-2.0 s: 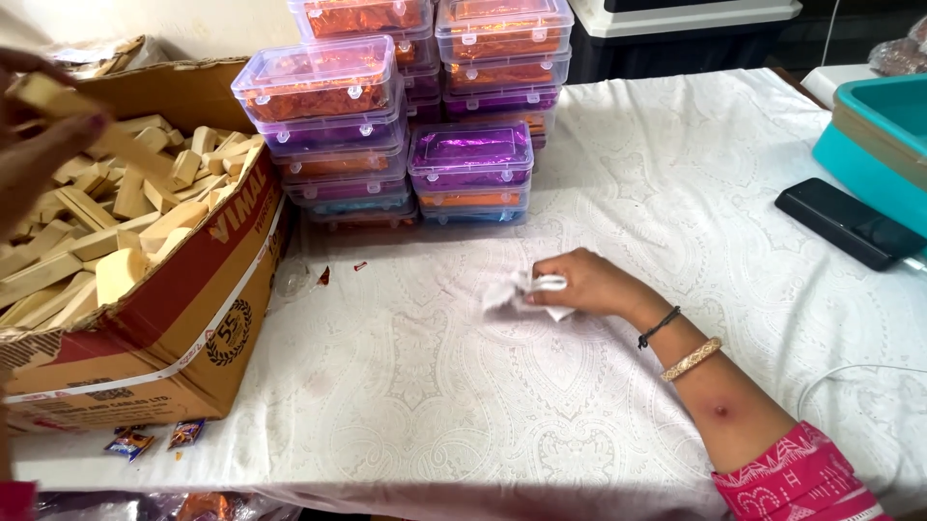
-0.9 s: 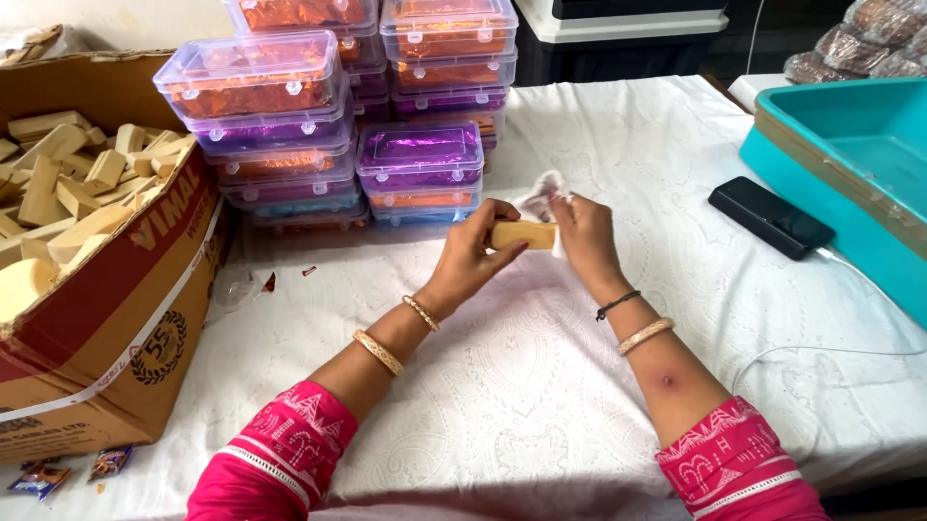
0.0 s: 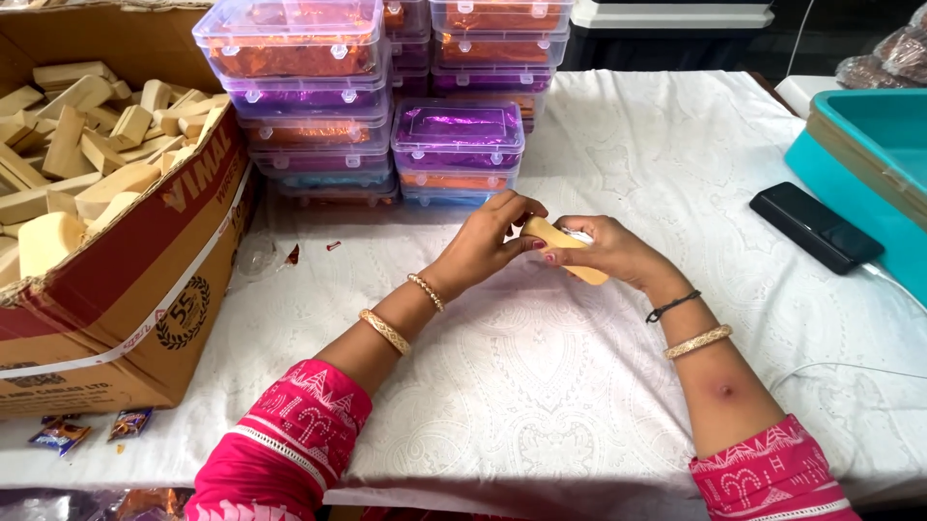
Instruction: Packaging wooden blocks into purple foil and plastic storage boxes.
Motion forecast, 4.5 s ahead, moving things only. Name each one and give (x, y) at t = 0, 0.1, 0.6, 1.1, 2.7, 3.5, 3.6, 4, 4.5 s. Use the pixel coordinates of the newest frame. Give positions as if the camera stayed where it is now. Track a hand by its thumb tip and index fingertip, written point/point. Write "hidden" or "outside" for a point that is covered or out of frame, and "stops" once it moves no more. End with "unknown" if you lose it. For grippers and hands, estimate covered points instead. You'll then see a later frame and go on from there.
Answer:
white wiping cloth: (578, 236) (591, 234) (516, 188) (599, 244) (662, 234) (635, 214) (624, 215) (585, 273) (575, 251)
curved wooden block: (563, 249) (560, 242) (517, 226) (545, 231) (590, 242) stops
curved wooden block: hidden hidden hidden hidden outside (393, 227) (473, 240) (575, 225) (558, 216)
left hand: (544, 246)/(543, 212) (542, 244)/(534, 217) (528, 225)/(515, 221) (528, 238)/(517, 217) (1, 222)/outside (375, 176)/(388, 161) (459, 197)/(468, 184) (578, 215)/(562, 172) (565, 252)/(561, 205)
right hand: (547, 260)/(548, 247) (558, 264)/(561, 250) (536, 214)/(522, 208) (573, 227)/(566, 227) (656, 195)/(656, 203) (648, 185)/(651, 184) (635, 186)/(635, 183) (577, 209)/(555, 213) (596, 203)/(584, 244)

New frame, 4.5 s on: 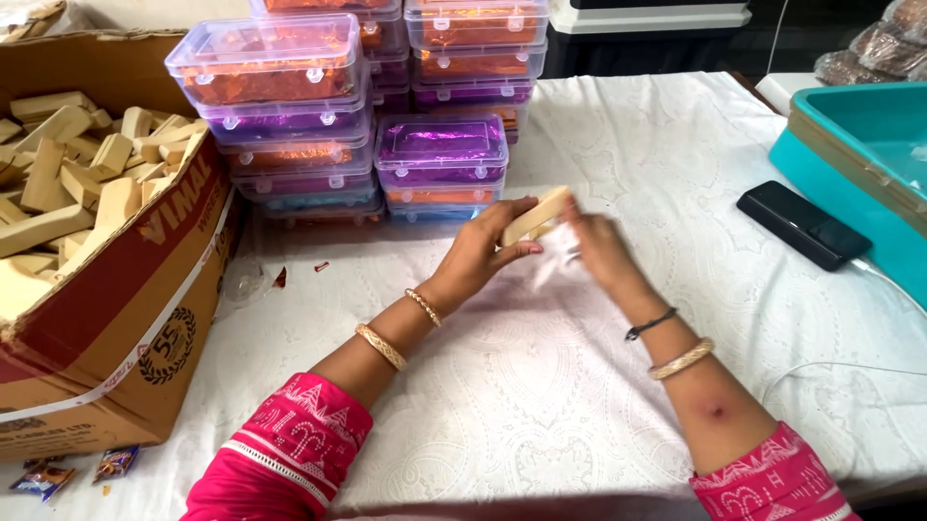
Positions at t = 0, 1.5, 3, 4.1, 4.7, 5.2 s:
white wiping cloth: (555, 252) (557, 249) hidden (591, 244) (645, 207) (598, 202)
curved wooden block: (565, 242) (565, 242) (536, 237) (569, 207) (561, 236) (537, 237)
curved wooden block: (535, 217) (555, 209) (537, 250) (578, 224) (569, 252) (542, 252)
left hand: (541, 253)/(535, 207) (539, 231)/(536, 203) (551, 270)/(531, 235) (563, 251)/(544, 217) (554, 273)/(537, 243) (577, 259)/(569, 196)
right hand: (572, 204)/(564, 245) (573, 201)/(543, 210) (548, 238)/(545, 220) (655, 186)/(579, 187) (680, 171)/(646, 181) (625, 196)/(620, 175)

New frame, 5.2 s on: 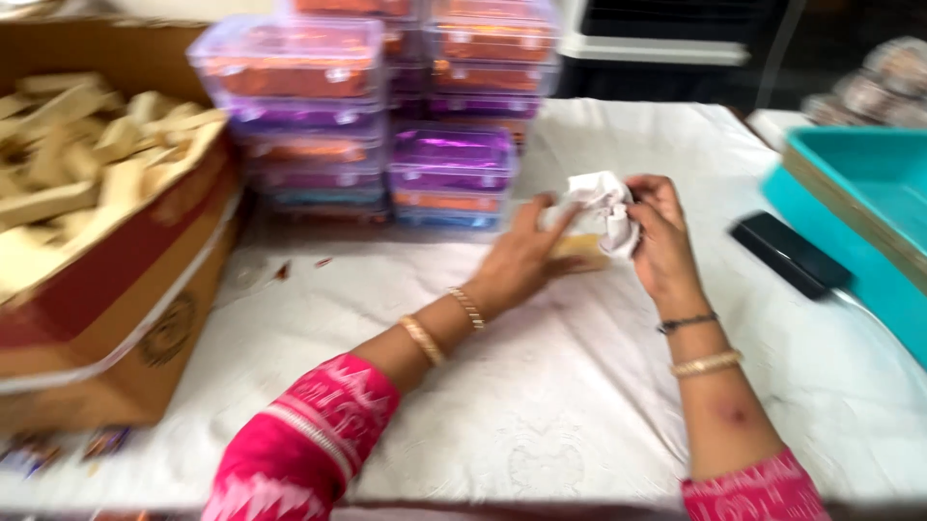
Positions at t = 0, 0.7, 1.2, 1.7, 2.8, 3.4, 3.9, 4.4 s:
white wiping cloth: (605, 210) (272, 216) (265, 227) stops
purple and silver foil sheet: hidden hidden hidden hidden outside outside outside (436, 299)
left hand: (583, 264)/(579, 202) (319, 248)/(327, 229) (208, 318)/(218, 320) outside (15, 508)/outside outside outside (416, 249)/(416, 243)
right hand: (631, 205)/(627, 185) (558, 232)/(543, 227) (568, 207)/(559, 216) (573, 203)/(570, 202) (558, 210)/(550, 222) unknown

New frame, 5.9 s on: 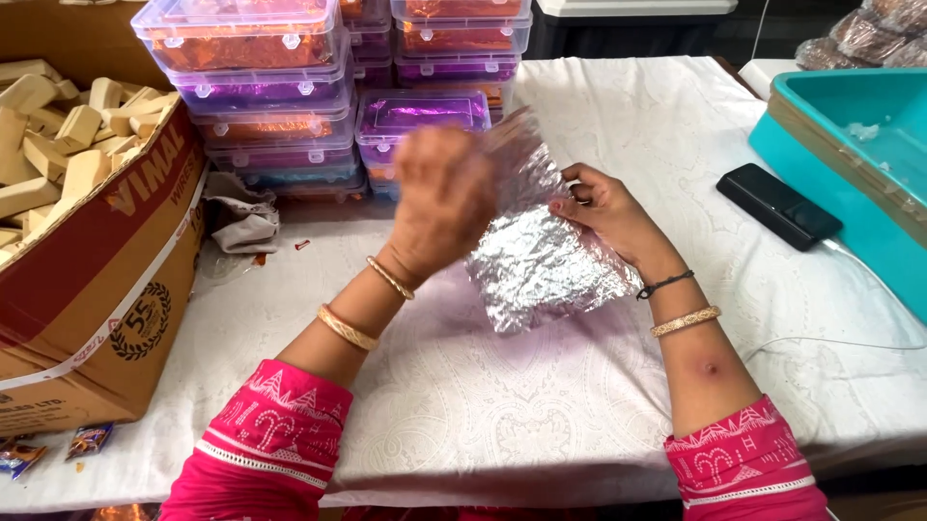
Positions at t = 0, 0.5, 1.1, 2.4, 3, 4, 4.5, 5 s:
curved wooden block: (533, 206) (533, 206) hidden (541, 219) (539, 229) (545, 228) (534, 235) hidden
curved wooden block: hidden hidden hidden (539, 234) (539, 241) (545, 243) (539, 249) (545, 259)
purple and silver foil sheet: (543, 239) (542, 283) (511, 210) (544, 267) stops
left hand: (478, 177)/(472, 136) (518, 223)/(503, 218) (464, 199)/(481, 185) (510, 259)/(489, 209) (513, 260)/(513, 225) (512, 256)/(515, 225) (513, 255)/(510, 232) (515, 252)/(519, 236)
right hand: (552, 206)/(554, 192) (562, 243)/(552, 223) (569, 233)/(571, 189) (541, 256)/(547, 221) (536, 269)/(540, 228) (558, 223)/(550, 201) (569, 257)/(551, 236) (566, 255)/(566, 247)

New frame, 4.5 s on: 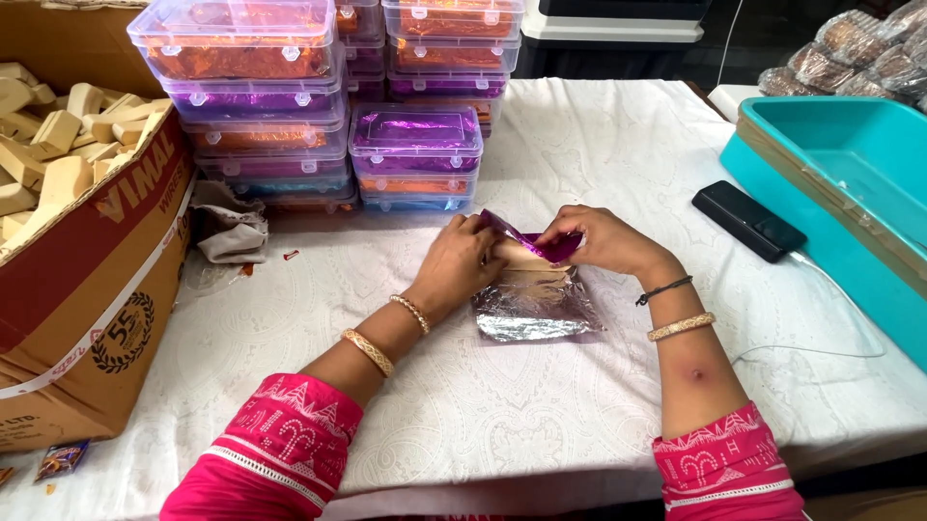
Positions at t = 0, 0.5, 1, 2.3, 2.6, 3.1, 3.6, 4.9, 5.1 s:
purple and silver foil sheet: (533, 275) (533, 276) (534, 274) (537, 270) (534, 259) (535, 258) (536, 256) (532, 270) (531, 265)
left hand: (500, 264)/(497, 242) (502, 261)/(506, 245) (510, 254)/(498, 254) (520, 278)/(510, 234) (490, 269)/(498, 227) (495, 236)/(487, 217) (489, 232)/(481, 212) (502, 270)/(510, 225) (497, 271)/(509, 228)
right hand: (554, 266)/(537, 245) (551, 265)/(551, 256) (556, 268)/(552, 258) (541, 271)/(530, 237) (543, 276)/(529, 236) (547, 267)/(530, 233) stops

